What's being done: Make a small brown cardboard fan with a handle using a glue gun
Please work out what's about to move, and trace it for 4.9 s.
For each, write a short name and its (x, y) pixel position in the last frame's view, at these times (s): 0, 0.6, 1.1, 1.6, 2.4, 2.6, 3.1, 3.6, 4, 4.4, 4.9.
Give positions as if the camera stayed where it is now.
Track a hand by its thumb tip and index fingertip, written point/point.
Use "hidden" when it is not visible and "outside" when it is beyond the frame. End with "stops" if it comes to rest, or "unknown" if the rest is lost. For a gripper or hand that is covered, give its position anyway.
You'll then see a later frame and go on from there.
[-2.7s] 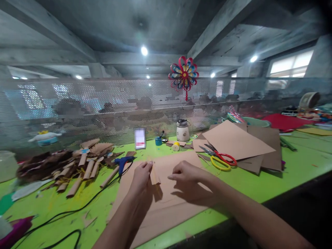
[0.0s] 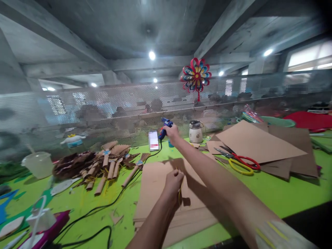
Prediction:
blue hot glue gun: (167, 125) (188, 106) (187, 145) (192, 152) (188, 164) (188, 165) (188, 165) (189, 167) (189, 165) (189, 167) (189, 169)
pleated brown cardboard with yellow string: (180, 187) (188, 187) (172, 172) (159, 171) (166, 176) (166, 177) stops
left hand: (187, 172)/(183, 177) (192, 177)/(188, 181) (176, 162)/(175, 161) (161, 158)/(158, 163) (168, 165)/(163, 173) (168, 166)/(166, 173) (169, 167)/(165, 175) stops
right hand: (159, 127)/(160, 124) (183, 108)/(182, 108) (185, 150)/(184, 153) (191, 155)/(190, 163) (192, 168)/(194, 180) (192, 169)/(195, 181) (192, 170)/(195, 180) (193, 171)/(197, 183) (193, 170)/(196, 181) (193, 171)/(197, 182) (193, 174)/(198, 184)

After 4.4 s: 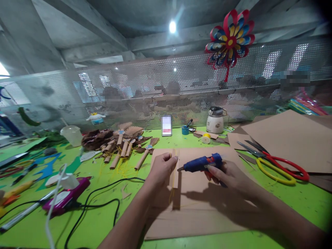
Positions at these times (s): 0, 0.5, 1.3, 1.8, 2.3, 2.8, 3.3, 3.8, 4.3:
blue hot glue gun: (204, 164) (204, 168) (203, 168) (204, 166) (205, 166) (204, 168) (205, 166) (203, 169) (204, 171)
right hand: (207, 167)/(210, 180) (207, 171)/(211, 183) (207, 172)/(212, 184) (208, 169)/(213, 182) (208, 168)/(214, 182) (208, 172)/(214, 184) (208, 168)/(213, 181) (207, 171)/(212, 185) (208, 174)/(211, 187)

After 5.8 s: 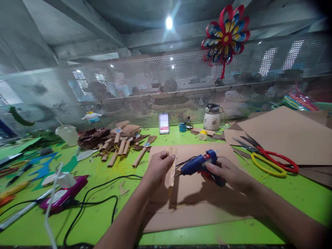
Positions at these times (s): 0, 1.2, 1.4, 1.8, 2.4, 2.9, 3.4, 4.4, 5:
blue hot glue gun: (200, 163) (203, 157) (203, 157) (204, 157) (204, 158) (204, 161) (203, 161) (204, 156) (204, 155)
right hand: (205, 165)/(205, 177) (206, 160)/(209, 173) (206, 160)/(209, 173) (206, 160)/(210, 171) (206, 163)/(215, 171) (206, 165)/(213, 174) (206, 165)/(213, 174) (207, 159)/(211, 170) (207, 159)/(211, 169)

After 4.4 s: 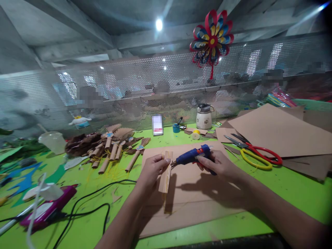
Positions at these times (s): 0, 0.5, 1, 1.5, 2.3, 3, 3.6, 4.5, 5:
blue hot glue gun: (195, 156) (195, 154) (199, 148) (191, 144) (176, 163) stops
pleated brown cardboard with yellow string: (165, 172) (166, 172) (164, 169) (159, 167) (160, 171) (160, 168) (161, 167) (158, 165) (161, 162)
left hand: (172, 161)/(165, 167) (172, 161)/(166, 166) (169, 158)/(161, 165) (161, 154)/(155, 162) (158, 152)/(154, 162) (154, 152)/(152, 161) (155, 153)/(152, 161) (154, 154)/(152, 161) (155, 156)/(152, 158)
right hand: (198, 158)/(203, 169) (198, 158)/(203, 168) (201, 151)/(204, 161) (190, 149)/(187, 144) (168, 186)/(164, 177) (165, 192)/(168, 200) (173, 188)/(176, 195) (165, 176)/(164, 185) (174, 166)/(174, 172)

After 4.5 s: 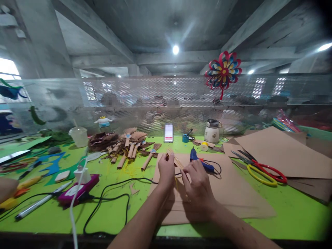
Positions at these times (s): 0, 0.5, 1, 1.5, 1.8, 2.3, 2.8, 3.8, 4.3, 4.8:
pleated brown cardboard with yellow string: (177, 163) (180, 161) (181, 161) (183, 162) (183, 157) stops
left hand: (174, 154)/(172, 160) (174, 156)/(171, 157) (174, 158)/(170, 152) (176, 152)/(175, 154) (186, 156)/(175, 150) (193, 158)/(189, 155) (189, 157)/(189, 157) (187, 156)/(188, 156) stops
right hand: (185, 172)/(184, 179) (192, 165)/(192, 170) (190, 164)/(193, 165) (193, 163)/(198, 152) (194, 162)/(198, 152) (195, 161)/(197, 153) (193, 162)/(196, 154) (191, 163)/(194, 156) (189, 166)/(190, 158) (187, 171)/(188, 159)

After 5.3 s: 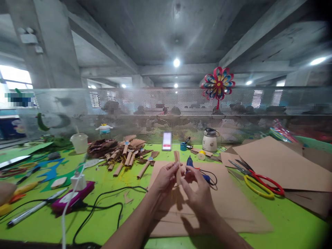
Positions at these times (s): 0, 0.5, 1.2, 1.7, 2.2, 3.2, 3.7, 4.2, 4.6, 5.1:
blue hot glue gun: (195, 168) (195, 168) (195, 168) (195, 168) (195, 168) (192, 167) (199, 160) (210, 149) (207, 151) (208, 151)
pleated brown cardboard with yellow string: (178, 168) (190, 186) (196, 189) (197, 192) (185, 170) (182, 170) (180, 170) (184, 174) stops
left hand: (181, 164)/(183, 167) (192, 181)/(197, 187) (198, 187)/(202, 192) (200, 188)/(203, 194) (188, 167)/(189, 169) unknown
right hand: (184, 178)/(185, 168) (198, 165)/(190, 161) (208, 162)/(204, 164) (192, 175)/(192, 177) (194, 172)/(198, 175) (200, 171)/(197, 170) unknown

